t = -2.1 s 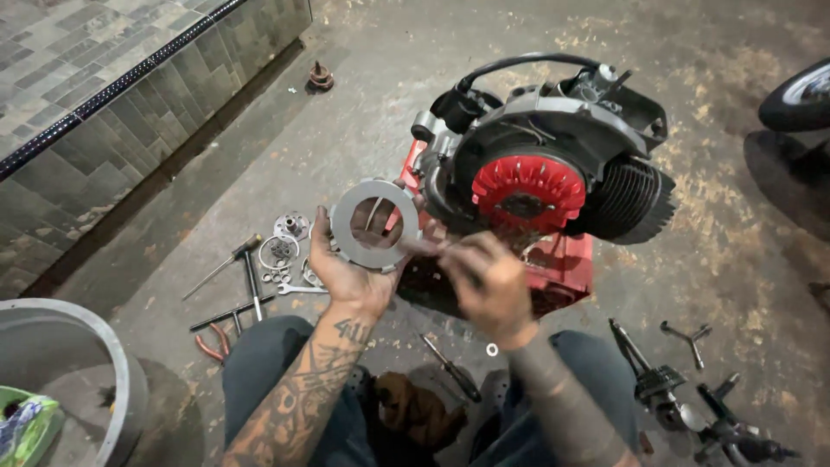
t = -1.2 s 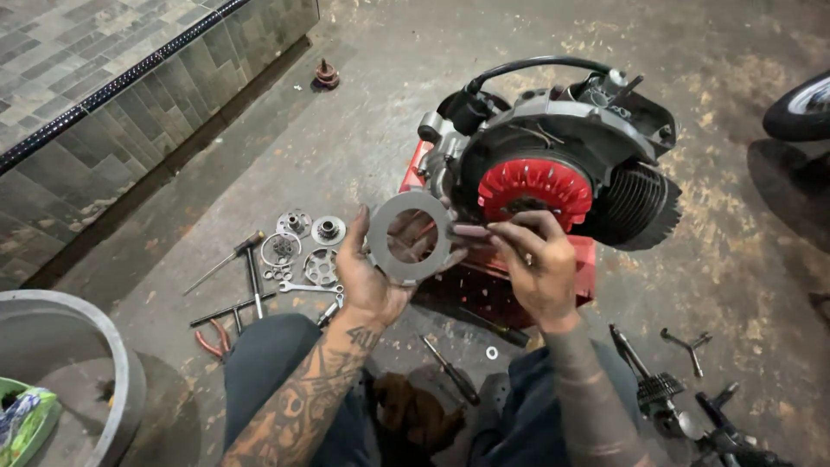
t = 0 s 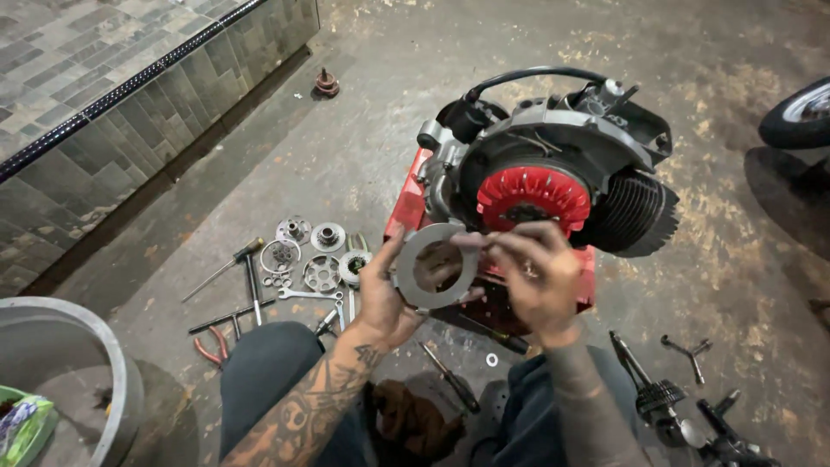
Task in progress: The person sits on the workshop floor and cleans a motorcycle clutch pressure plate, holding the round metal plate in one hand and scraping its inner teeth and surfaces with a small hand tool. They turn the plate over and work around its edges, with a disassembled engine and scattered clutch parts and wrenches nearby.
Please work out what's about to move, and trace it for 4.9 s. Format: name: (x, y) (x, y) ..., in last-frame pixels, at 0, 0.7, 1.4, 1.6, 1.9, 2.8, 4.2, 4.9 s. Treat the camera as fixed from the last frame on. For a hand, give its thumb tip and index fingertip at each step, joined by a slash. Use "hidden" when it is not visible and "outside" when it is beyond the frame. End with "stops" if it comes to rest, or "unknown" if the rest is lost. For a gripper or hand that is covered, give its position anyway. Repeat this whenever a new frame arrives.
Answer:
ring-shaped metal clutch plate: (437, 266) (446, 278) (438, 270) (437, 268) (420, 259) (383, 240) (429, 273) (441, 283)
pink toothbrush: (506, 246) (486, 264) (453, 286) (467, 271) (441, 295) (478, 257) (488, 257) (504, 270)
left hand: (395, 228)/(458, 230) (424, 243)/(473, 238) (410, 238)/(458, 222) (404, 234)/(453, 216) (378, 223)/(433, 204) (323, 219)/(385, 194) (383, 239)/(440, 227) (402, 245)/(449, 245)
right hand: (499, 246)/(500, 232) (483, 263)/(483, 246) (453, 288)/(448, 271) (451, 285)/(449, 268) (441, 294)/(439, 277) (458, 269)/(460, 256) (480, 259)/(481, 244) (474, 264)/(470, 253)

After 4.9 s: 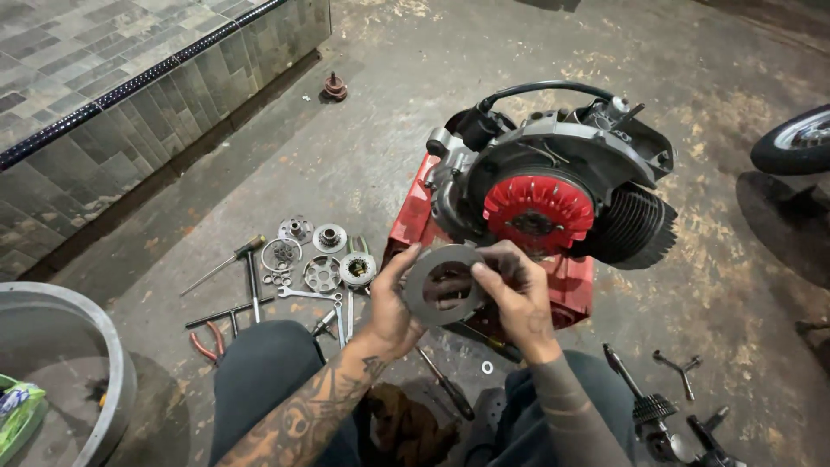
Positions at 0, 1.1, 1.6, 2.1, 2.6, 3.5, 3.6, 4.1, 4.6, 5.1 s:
ring-shaped metal clutch plate: (446, 285) (394, 257) (387, 256) (392, 262) (412, 272) (431, 302) (435, 304) (442, 315) (433, 303) (412, 281)
pink toothbrush: (508, 275) (439, 291) (438, 293) (447, 292) (504, 259) (498, 272) (501, 269) (491, 276) (465, 286) (448, 299)
left hand: (410, 247)/(456, 249) (348, 235)/(406, 209) (343, 236)/(400, 202) (353, 234)/(417, 209) (375, 239)/(441, 224) (402, 249)/(471, 264) (405, 252)/(470, 270) (423, 262)/(472, 289) (406, 258)/(454, 277) (376, 242)/(443, 239)
right hand: (480, 269)/(475, 258) (435, 299)/(432, 285) (446, 287)/(448, 281) (454, 299)/(451, 291) (489, 275)/(490, 262) (496, 276)/(497, 263) (492, 280)/(493, 267) (481, 288)/(483, 273) (450, 303)/(452, 287) (435, 318)/(434, 300)

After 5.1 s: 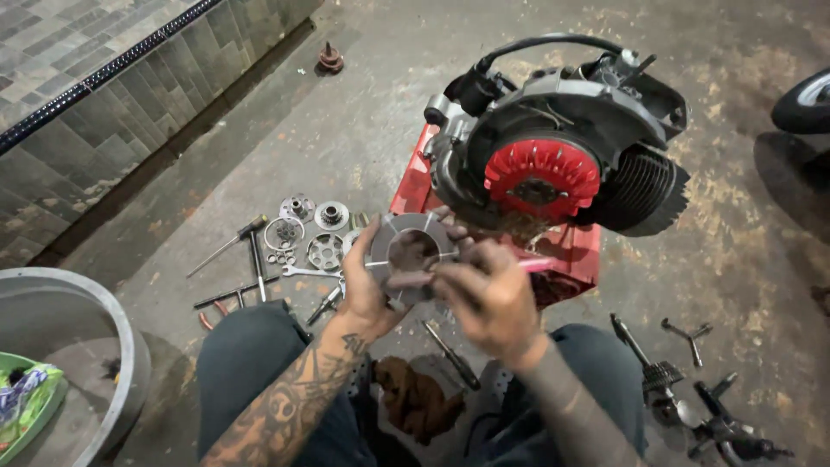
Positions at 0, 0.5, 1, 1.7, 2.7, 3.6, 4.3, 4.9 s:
ring-shaped metal clutch plate: (412, 256) (389, 243) (376, 238) (389, 240) (424, 264) (435, 287) (435, 292) (426, 273)
pink toothbrush: (449, 274) (441, 279) (472, 259) (489, 237) (502, 238) (469, 264) (461, 267) (454, 272)
left hand: (373, 216)/(443, 212) (336, 205)/(409, 189) (318, 206)/(394, 184) (333, 208)/(416, 194) (386, 220)/(456, 219) (410, 235)/(462, 247) (415, 241)/(460, 253) (389, 228)/(447, 237)
right hand: (436, 293)/(434, 275) (431, 293)/(430, 277) (454, 272)/(458, 258) (482, 252)/(482, 235) (491, 243)/(493, 228) (471, 264)/(474, 247) (457, 274)/(457, 257) (450, 277)/(445, 261)

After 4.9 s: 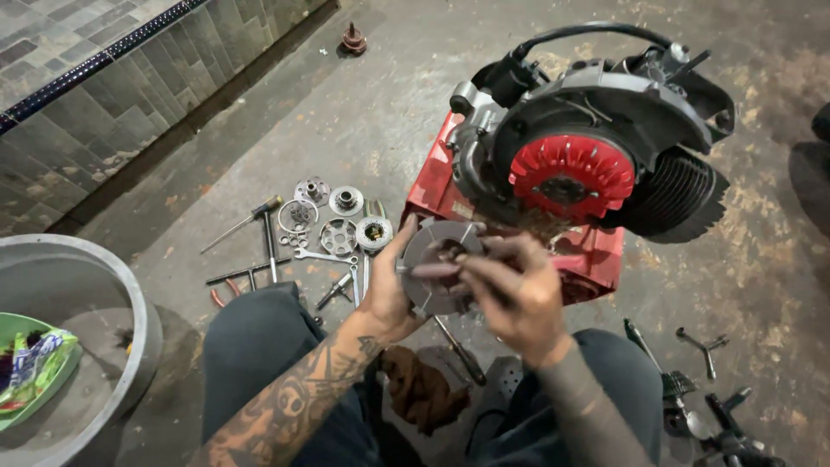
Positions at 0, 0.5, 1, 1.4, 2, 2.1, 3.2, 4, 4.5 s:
ring-shaped metal clutch plate: (442, 267) (424, 250) (417, 244) (409, 239) (391, 231) (396, 235) (409, 237) (394, 249) (376, 235)
pink toothbrush: (473, 269) (469, 270) (468, 269) (453, 291) (490, 254) (463, 274) (513, 235) (474, 272) (436, 277)
left hand: (407, 218)/(466, 230) (381, 207)/(458, 214) (371, 204)/(443, 200) (361, 202)/(432, 192) (331, 200)/(407, 176) (334, 200)/(413, 179) (359, 205)/(424, 194) (348, 209)/(407, 198) (321, 217)/(381, 192)
right hand: (468, 273)/(465, 256) (460, 288)/(457, 266) (458, 287)/(453, 266) (457, 290)/(455, 270) (473, 266)/(475, 250) (466, 269)/(468, 254) (517, 231)/(503, 224) (456, 289)/(459, 249) (434, 277)/(436, 262)

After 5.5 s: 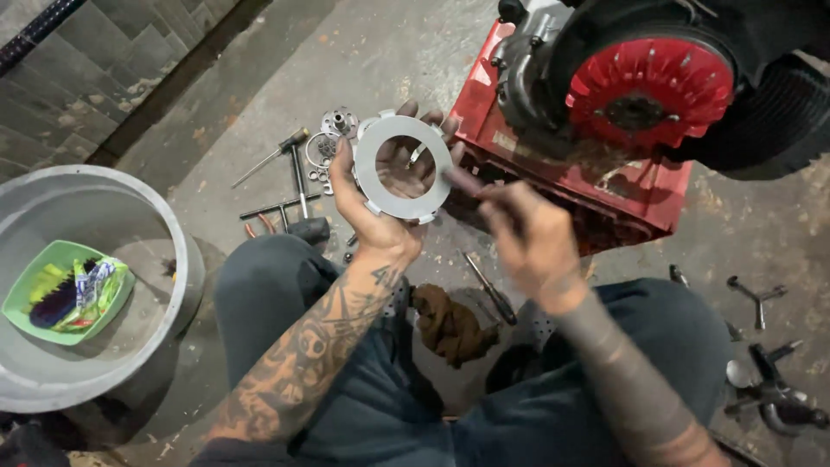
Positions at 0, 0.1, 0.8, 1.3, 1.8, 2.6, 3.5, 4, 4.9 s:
ring-shaped metal clutch plate: (403, 166) (399, 169) (398, 170) (403, 183) (406, 178) (418, 182) (444, 197) (456, 211) (478, 230)
pink toothbrush: (493, 201) (479, 218) (499, 201) (475, 241) (512, 212) (505, 213) (535, 199) (532, 205) (530, 197)
left hand: (337, 143)/(415, 110) (335, 141)/(414, 111) (329, 147)/(409, 121) (343, 146)/(420, 128) (343, 148)/(418, 125) (359, 148)/(436, 136) (391, 143)/(479, 151) (406, 149)/(495, 168) (447, 175)/(500, 190)
right hand: (485, 208)/(488, 196) (478, 225)/(477, 209) (491, 208)/(488, 187) (463, 260)/(459, 235) (496, 215)/(499, 205) (483, 222)/(492, 210) (520, 198)/(526, 193) (516, 203)/(528, 195) (504, 204)/(515, 191)

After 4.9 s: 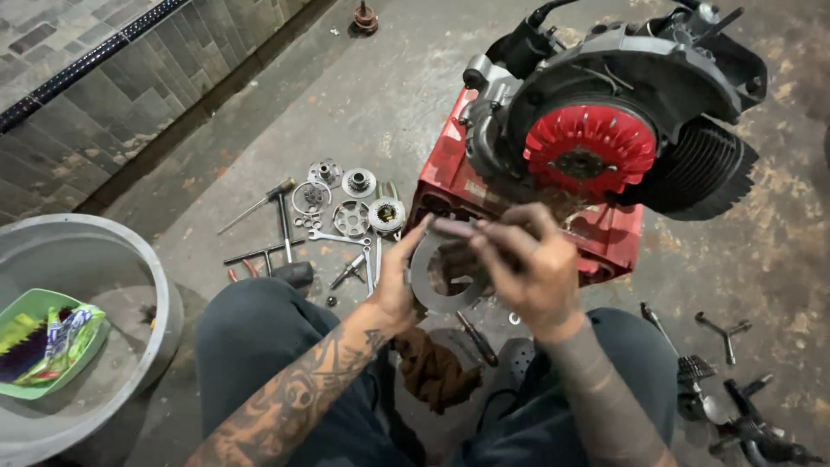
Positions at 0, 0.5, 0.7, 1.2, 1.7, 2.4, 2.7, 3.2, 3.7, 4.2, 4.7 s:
ring-shaped metal clutch plate: (449, 270) (440, 254) (435, 251) (398, 224) (382, 220) (396, 231) (399, 234) (389, 230) (388, 227) (382, 232) (392, 231)
pink toothbrush: (490, 239) (472, 251) (464, 250) (452, 270) (465, 253) (442, 271) (454, 268) (458, 266) (491, 249) (465, 268) (483, 241)
left hand: (420, 220)/(467, 233) (398, 208)/(459, 220) (394, 204)/(452, 216) (341, 195)/(411, 183) (323, 198)/(386, 172) (343, 198)/(408, 176) (353, 202)/(414, 177) (344, 204)/(402, 169) (338, 204)/(394, 175) (331, 204)/(393, 175) (342, 206)/(398, 181)
right hand: (468, 245)/(476, 234) (455, 251)/(460, 235) (452, 252)/(455, 236) (437, 273)/(443, 259) (450, 251)/(456, 237) (428, 271)/(433, 256) (440, 273)/(443, 255) (444, 270)/(449, 259) (471, 253)/(474, 239) (454, 275)/(459, 260) (468, 240)/(472, 227)

